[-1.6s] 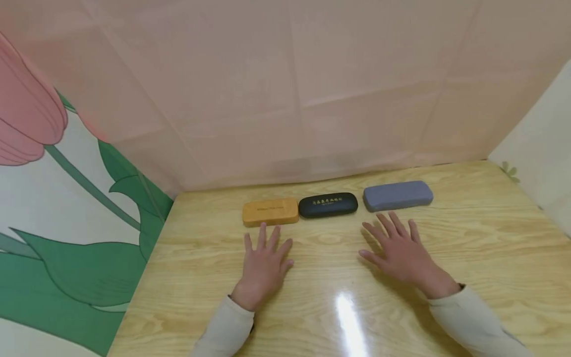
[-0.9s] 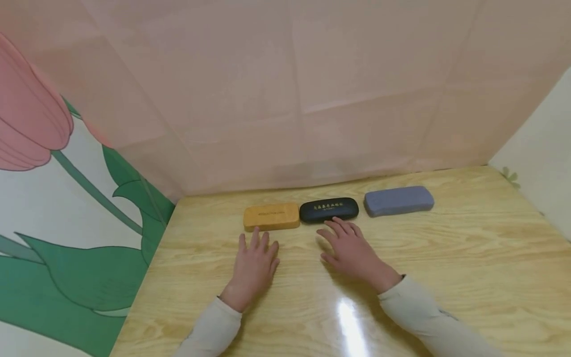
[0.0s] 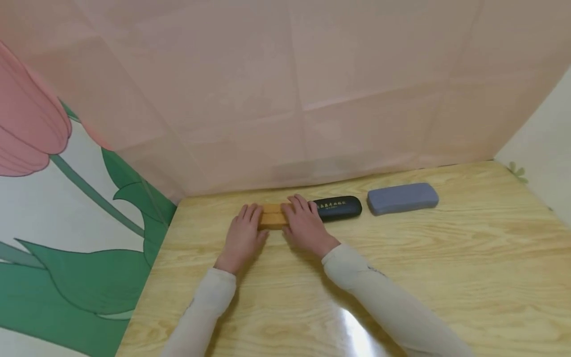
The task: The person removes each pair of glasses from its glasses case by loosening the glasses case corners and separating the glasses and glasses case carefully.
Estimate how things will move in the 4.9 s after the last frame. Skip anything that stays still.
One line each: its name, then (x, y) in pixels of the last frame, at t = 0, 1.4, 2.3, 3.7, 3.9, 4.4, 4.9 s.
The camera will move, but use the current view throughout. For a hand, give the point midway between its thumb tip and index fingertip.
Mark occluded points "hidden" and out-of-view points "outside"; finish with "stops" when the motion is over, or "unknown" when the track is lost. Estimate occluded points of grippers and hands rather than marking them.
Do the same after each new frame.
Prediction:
orange glasses case: (273, 216) (273, 222) (272, 227) (280, 235) (282, 236) (291, 238) (307, 237)
left hand: (276, 219) (269, 222) (269, 228) (274, 235) (275, 236) (284, 238) (300, 238)
right hand: (292, 217) (293, 223) (295, 229) (303, 236) (305, 237) (313, 237) (329, 237)

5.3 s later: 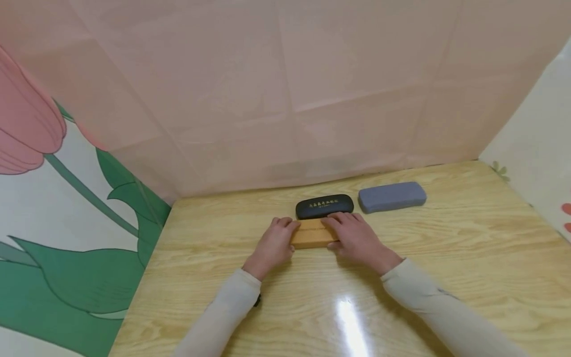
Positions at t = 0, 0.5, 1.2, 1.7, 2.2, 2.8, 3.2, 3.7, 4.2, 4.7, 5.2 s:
orange glasses case: (312, 233) (316, 234) (316, 235) (319, 243) stops
left hand: (306, 234) (311, 234) (312, 237) (313, 246) stops
right hand: (334, 233) (340, 233) (340, 234) (344, 242) (343, 242) (343, 240) (343, 240) (344, 240) (343, 239) stops

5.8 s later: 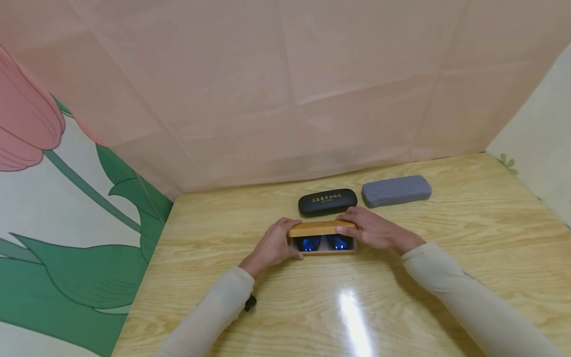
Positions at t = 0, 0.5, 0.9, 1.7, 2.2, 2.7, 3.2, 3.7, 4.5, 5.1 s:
blue-lensed sunglasses: (323, 243) (323, 243) (323, 243) (321, 240) (320, 239) (322, 239) (322, 240) (324, 242) (321, 249) (313, 253)
right hand: (347, 225) (347, 217) (345, 213) (334, 237) (335, 235) (336, 234) (336, 236) (339, 237) (335, 242) (328, 246)

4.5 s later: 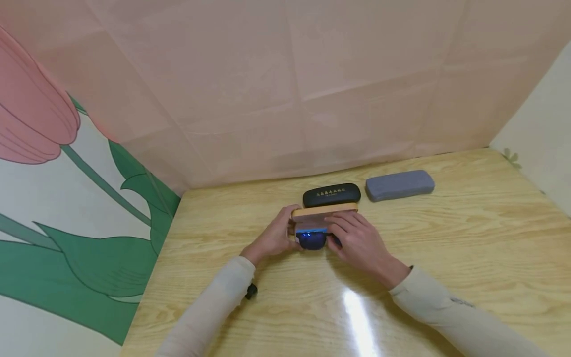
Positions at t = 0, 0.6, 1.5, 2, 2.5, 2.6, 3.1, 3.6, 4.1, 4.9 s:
blue-lensed sunglasses: (326, 238) (318, 241) (308, 249) (301, 255) (295, 261) (294, 262) (289, 266) (290, 267) (287, 272) (284, 281)
right hand: (339, 235) (332, 238) (321, 245) (313, 251) (306, 255) (305, 257) (301, 262) (301, 263) (300, 267) (295, 274)

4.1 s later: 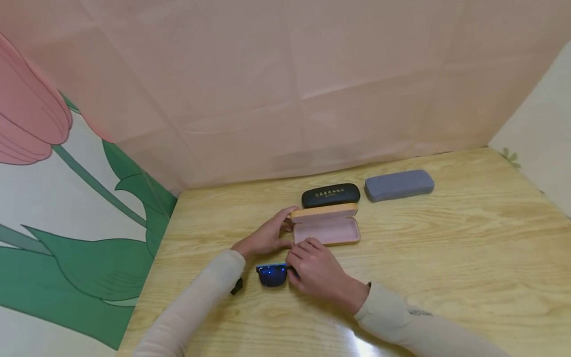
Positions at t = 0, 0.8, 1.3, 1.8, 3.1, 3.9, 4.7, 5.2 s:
right hand: (300, 268) (294, 276) (291, 274) (291, 274) (338, 237) (362, 204) (350, 206) (346, 209)

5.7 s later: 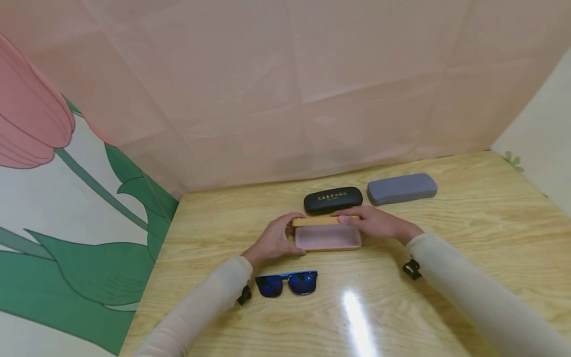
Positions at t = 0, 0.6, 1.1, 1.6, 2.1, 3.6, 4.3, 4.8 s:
orange glasses case: (327, 233) (326, 235) (325, 234) (325, 235) (325, 235) (325, 236) (320, 237) (310, 238)
left hand: (317, 236) (319, 236) (320, 237) (321, 238) (321, 239) (335, 240) (321, 242) (314, 241)
right hand: (345, 217) (345, 221) (346, 223) (346, 226) (346, 228) (345, 235) (347, 236) (347, 239)

